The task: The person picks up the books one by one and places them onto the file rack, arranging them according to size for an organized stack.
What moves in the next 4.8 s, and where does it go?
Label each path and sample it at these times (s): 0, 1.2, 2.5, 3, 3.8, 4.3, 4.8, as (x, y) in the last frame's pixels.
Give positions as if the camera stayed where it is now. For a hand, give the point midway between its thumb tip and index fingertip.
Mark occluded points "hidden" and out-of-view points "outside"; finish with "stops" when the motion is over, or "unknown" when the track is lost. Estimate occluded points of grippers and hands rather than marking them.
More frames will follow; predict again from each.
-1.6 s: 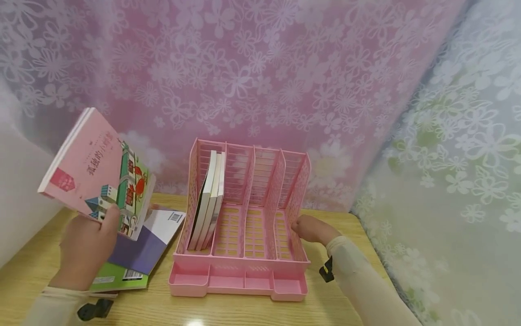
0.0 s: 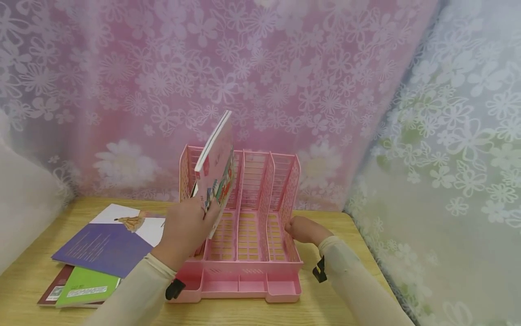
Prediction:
pink paperback book: (217, 174) (233, 198) (231, 207) (230, 206) (228, 196) (231, 195) (238, 197)
left hand: (220, 201) (235, 218) (232, 235) (231, 220) (232, 205) (235, 201) (246, 202)

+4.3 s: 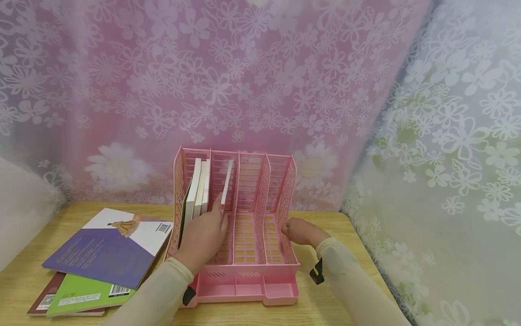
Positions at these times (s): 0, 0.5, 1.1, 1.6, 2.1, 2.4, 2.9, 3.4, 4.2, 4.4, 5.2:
pink paperback book: (226, 197) (234, 199) (231, 201) (229, 208) stops
left hand: (231, 203) (241, 204) (236, 218) (174, 216) (179, 245) (179, 245) (178, 245) (178, 246) (158, 250) (153, 252) (153, 253)

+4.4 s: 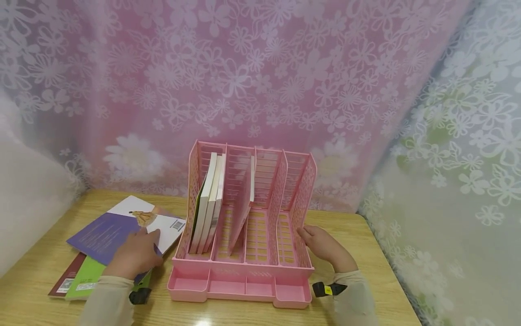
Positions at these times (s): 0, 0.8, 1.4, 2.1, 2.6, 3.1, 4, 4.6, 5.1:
purple and white book: (126, 234) (128, 233) (123, 236) (103, 237) (95, 254) (98, 251) (97, 252) (120, 197) (155, 204)
left hand: (167, 244) (166, 245) (170, 236) (149, 247) (161, 250) (151, 255) (154, 241) (132, 210) (161, 212)
right hand: (301, 228) (304, 236) (307, 239) (306, 235) (301, 231) stops

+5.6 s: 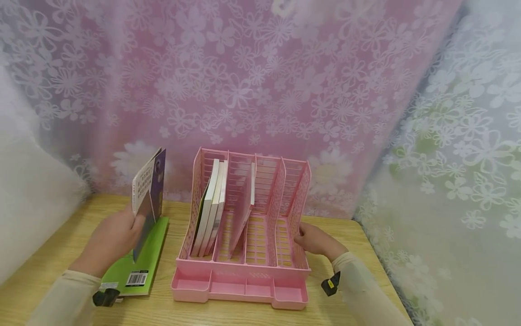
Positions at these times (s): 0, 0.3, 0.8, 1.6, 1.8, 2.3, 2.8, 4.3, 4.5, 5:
purple and white book: (150, 199) (146, 192) (136, 170) (140, 162) (152, 162) (198, 169) (211, 174) (239, 197) (240, 202) (240, 209)
left hand: (150, 205) (146, 209) (138, 194) (136, 192) (150, 191) (193, 193) (208, 195) (233, 215) (238, 216) (241, 216)

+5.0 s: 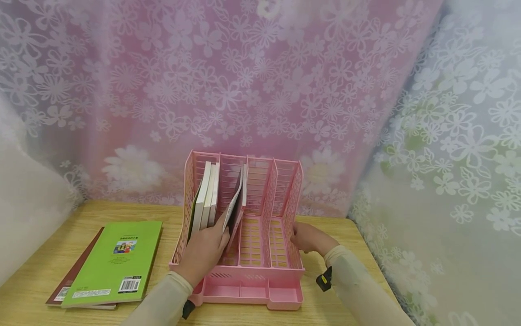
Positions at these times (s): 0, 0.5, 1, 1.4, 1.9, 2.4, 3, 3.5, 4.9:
left hand: (234, 218) (236, 220) (240, 228) (238, 231) (233, 230) (230, 224) (238, 224) (237, 232) (112, 246)

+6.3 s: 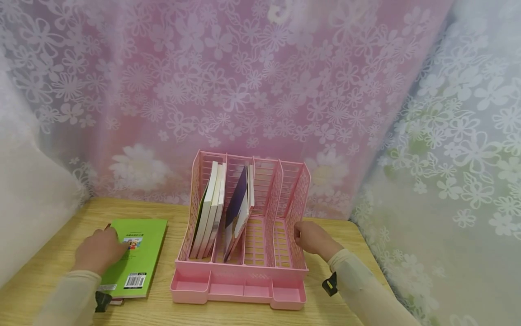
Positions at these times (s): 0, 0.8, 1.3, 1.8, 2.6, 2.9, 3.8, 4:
green paperback book: (128, 257) (123, 257) (123, 257) (122, 257) (117, 246) (112, 245) (132, 194) (134, 204)
left hand: (129, 246) (159, 252) (159, 256) (160, 259) (143, 259) (140, 245) (126, 194) (127, 204)

